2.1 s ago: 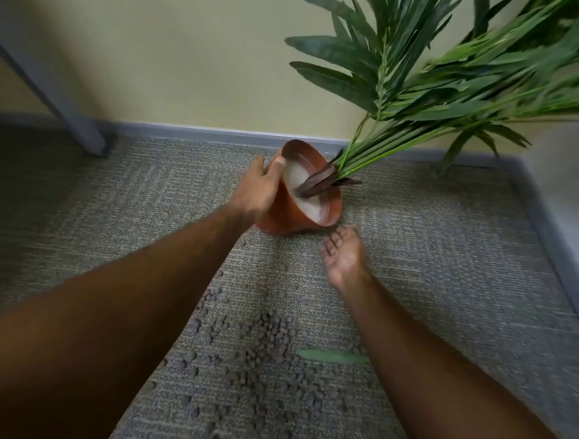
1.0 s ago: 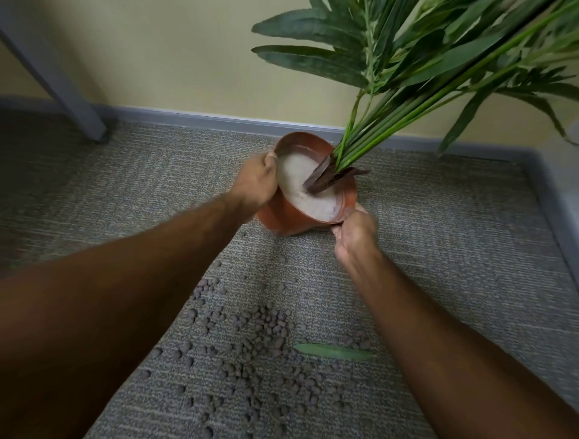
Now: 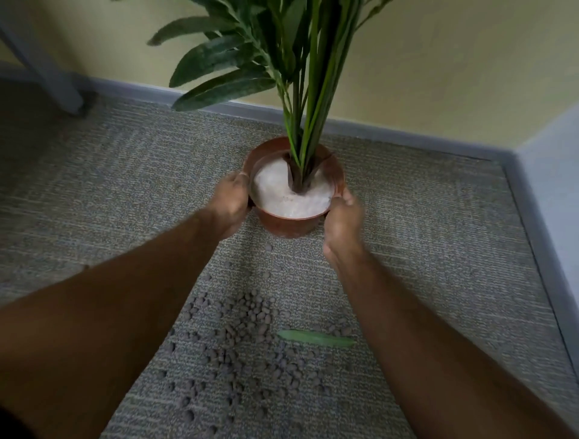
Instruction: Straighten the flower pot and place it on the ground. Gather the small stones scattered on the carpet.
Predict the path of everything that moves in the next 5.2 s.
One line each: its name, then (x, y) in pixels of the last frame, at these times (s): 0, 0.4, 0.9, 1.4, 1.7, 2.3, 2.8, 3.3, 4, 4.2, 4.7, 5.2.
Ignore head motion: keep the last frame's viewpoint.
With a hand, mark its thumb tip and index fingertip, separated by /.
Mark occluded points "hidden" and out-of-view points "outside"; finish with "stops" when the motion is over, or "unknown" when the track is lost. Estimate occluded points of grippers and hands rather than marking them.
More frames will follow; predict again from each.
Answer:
loose green leaf: (317, 339) (317, 339) (317, 339) (317, 339) (317, 339) (317, 339) (317, 339) (317, 339) (317, 339) (317, 339) (317, 339) (294, 331)
small gray-brown stones: (246, 337) (246, 337) (246, 337) (246, 337) (246, 337) (246, 337) (246, 337) (246, 337) (246, 337) (246, 338) (233, 337) (244, 339)
left hand: (248, 187)/(261, 185) (248, 187)/(263, 185) (223, 194)/(233, 202) (201, 321)/(210, 297) (206, 354)/(211, 317) (118, 415)/(116, 370) outside/(50, 403) (160, 428)/(147, 382) (64, 398)/(14, 395) (117, 387)/(76, 373) (191, 377)/(173, 337) (204, 371)/(181, 333)
right hand: (329, 202)/(328, 185) (332, 199)/(334, 186) (320, 221)/(317, 219) (248, 320)/(268, 295) (245, 366)/(267, 323) outside outside outside (323, 403)/(357, 384) (284, 389)/(322, 365) (237, 376)/(251, 334) (317, 329)/(333, 306)

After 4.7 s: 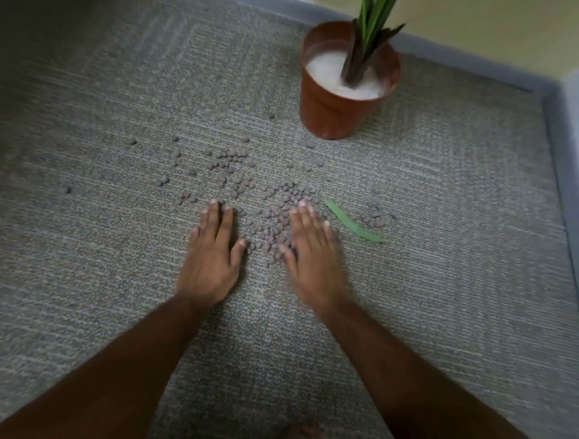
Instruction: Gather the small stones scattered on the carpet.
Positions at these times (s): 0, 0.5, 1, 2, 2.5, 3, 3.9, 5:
loose green leaf: (351, 224) (329, 221) (296, 226) stops
small gray-brown stones: (276, 217) (283, 224) (285, 225) (285, 219) (287, 222) (277, 219) stops
left hand: (243, 239)/(224, 206) (255, 235)/(231, 205) (244, 201)/(231, 163) (127, 180)/(105, 151) (174, 176)/(154, 159) (149, 148)/(123, 127) (187, 143)/(170, 118) (245, 146)/(235, 119)
right hand: (285, 241)/(298, 208) (354, 216)/(368, 201) (337, 203)/(351, 181) (368, 185)/(372, 164) (312, 203)/(329, 191) (301, 188)/(316, 169) (285, 160)/(299, 143) (250, 131)/(256, 113)

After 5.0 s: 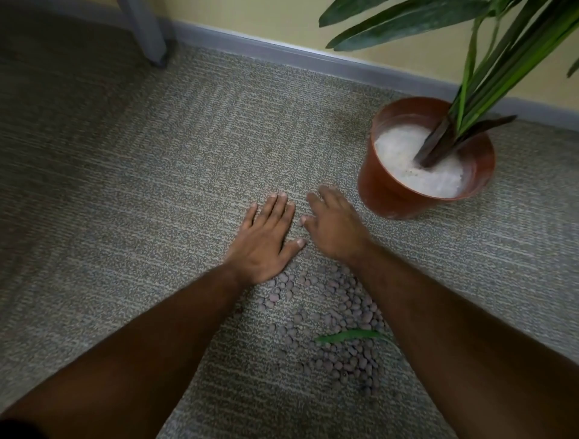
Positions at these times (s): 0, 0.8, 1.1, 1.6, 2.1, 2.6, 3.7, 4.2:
loose green leaf: (353, 335) (353, 335) (353, 335) (353, 335) (353, 335) (353, 335) (344, 360) (341, 355)
small gray-brown stones: (335, 317) (332, 340) (336, 324) (335, 319) (335, 329) (335, 329) (340, 330) (340, 331)
left hand: (301, 237)/(289, 201) (326, 312)/(333, 269) (269, 287)/(254, 251) (328, 315)/(330, 275) (331, 282)/(351, 228) (354, 313)/(367, 248) (334, 318)/(321, 276) (334, 321)/(339, 286)
right hand: (305, 214)/(311, 190) (338, 306)/(337, 284) (389, 330)/(410, 307) (334, 332)/(340, 300) (425, 351)/(409, 297) (388, 335)/(389, 289) (350, 311)/(356, 283) (349, 319)/(351, 291)

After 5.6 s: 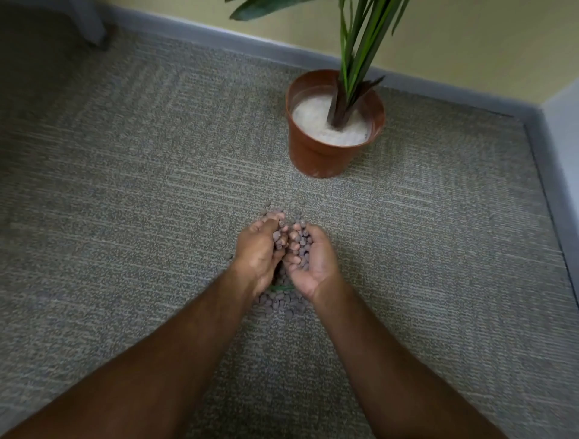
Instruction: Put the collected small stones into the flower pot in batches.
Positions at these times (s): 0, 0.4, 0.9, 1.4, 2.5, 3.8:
loose green leaf: (281, 289) (281, 289) (281, 289) (281, 289) (281, 289) (277, 267)
small gray-brown stones: (292, 243) (327, 171) (337, 120) (345, 118) (276, 271) (274, 280)
left hand: (279, 220)/(288, 218) (309, 148)/(323, 152) (316, 107)/(327, 103) (321, 87)/(333, 101) (282, 237)/(281, 209) (275, 269)/(271, 237)
right hand: (299, 228)/(294, 229) (341, 157)/(334, 151) (352, 116)/(336, 106) (366, 100)/(350, 88) (286, 229)/(288, 207) (281, 268)/(280, 242)

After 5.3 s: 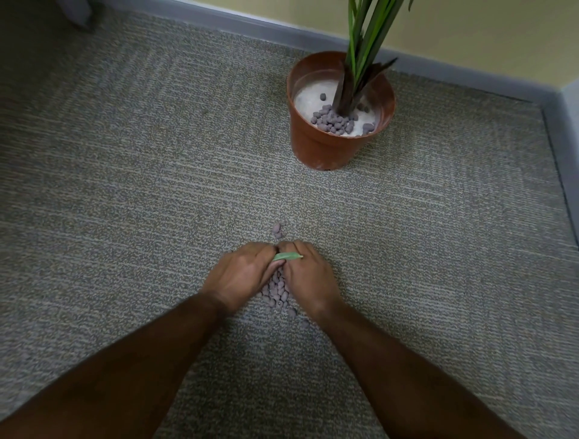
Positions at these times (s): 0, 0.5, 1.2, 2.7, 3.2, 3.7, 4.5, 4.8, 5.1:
loose green leaf: (288, 256) (287, 229) (272, 164) hidden (322, 81) stops
small gray-brown stones: (278, 281) (280, 267) (322, 207) (276, 280) (276, 280) (283, 276) (278, 281) (277, 280) (274, 274)
left hand: (279, 257)/(268, 260) (284, 236)/(275, 242) (294, 161)/(312, 179) unknown
right hand: (285, 257)/(282, 248) (294, 234)/(287, 241) (350, 187)/(344, 187) unknown

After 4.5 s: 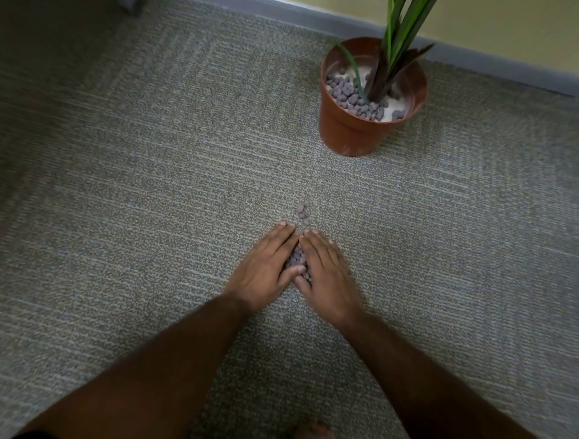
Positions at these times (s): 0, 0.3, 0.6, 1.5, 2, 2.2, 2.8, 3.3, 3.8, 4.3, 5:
small gray-brown stones: (299, 259) (297, 259) (295, 253) (292, 246) (321, 221) (331, 213) (343, 212) (394, 152) (417, 89) (302, 246) (299, 246)
left hand: (304, 264)/(295, 229) (303, 277)/(295, 237) (299, 261)/(293, 238) (297, 226)/(282, 234) (285, 179)/(298, 206) (301, 185)/(319, 194) (339, 174)/(349, 167) (397, 92)/(410, 86) (351, 66)/(366, 76) (325, 134)/(334, 139) (296, 287)/(302, 243)
right hand: (296, 271)/(303, 237) (297, 260)/(305, 244) (301, 251)/(305, 244) (301, 216)/(309, 229) (354, 198)/(345, 213) (356, 201)/(349, 203) (347, 195)/(335, 184) (385, 136)/(396, 128) (428, 82)/(418, 68) (429, 73)/(408, 83) (288, 289)/(309, 232)

